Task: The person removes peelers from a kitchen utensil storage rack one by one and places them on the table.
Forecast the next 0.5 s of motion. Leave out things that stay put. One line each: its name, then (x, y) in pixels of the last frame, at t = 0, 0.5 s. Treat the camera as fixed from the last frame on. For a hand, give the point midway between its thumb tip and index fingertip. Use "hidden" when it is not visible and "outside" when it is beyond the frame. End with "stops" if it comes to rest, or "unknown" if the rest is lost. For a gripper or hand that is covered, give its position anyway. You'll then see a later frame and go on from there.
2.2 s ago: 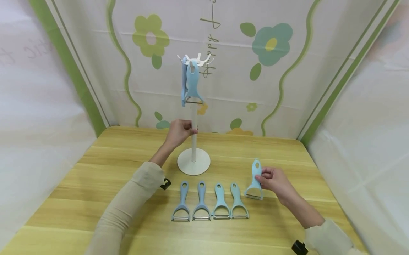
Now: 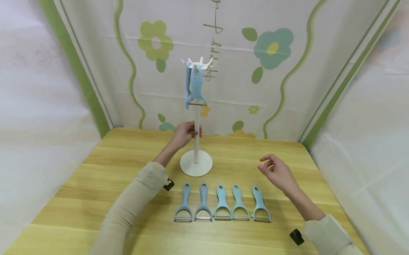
right hand: (260, 164) (239, 130)

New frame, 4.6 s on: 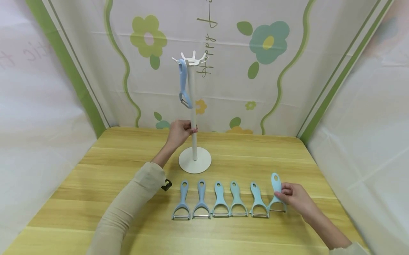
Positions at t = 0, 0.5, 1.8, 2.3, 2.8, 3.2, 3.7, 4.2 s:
light blue peeler: (277, 193) (275, 198) (274, 211) (274, 211) (274, 211) (274, 211) hidden hidden
right hand: (277, 195) (278, 197) (248, 156) (228, 137) (209, 113) (194, 95) (182, 87) (182, 83)

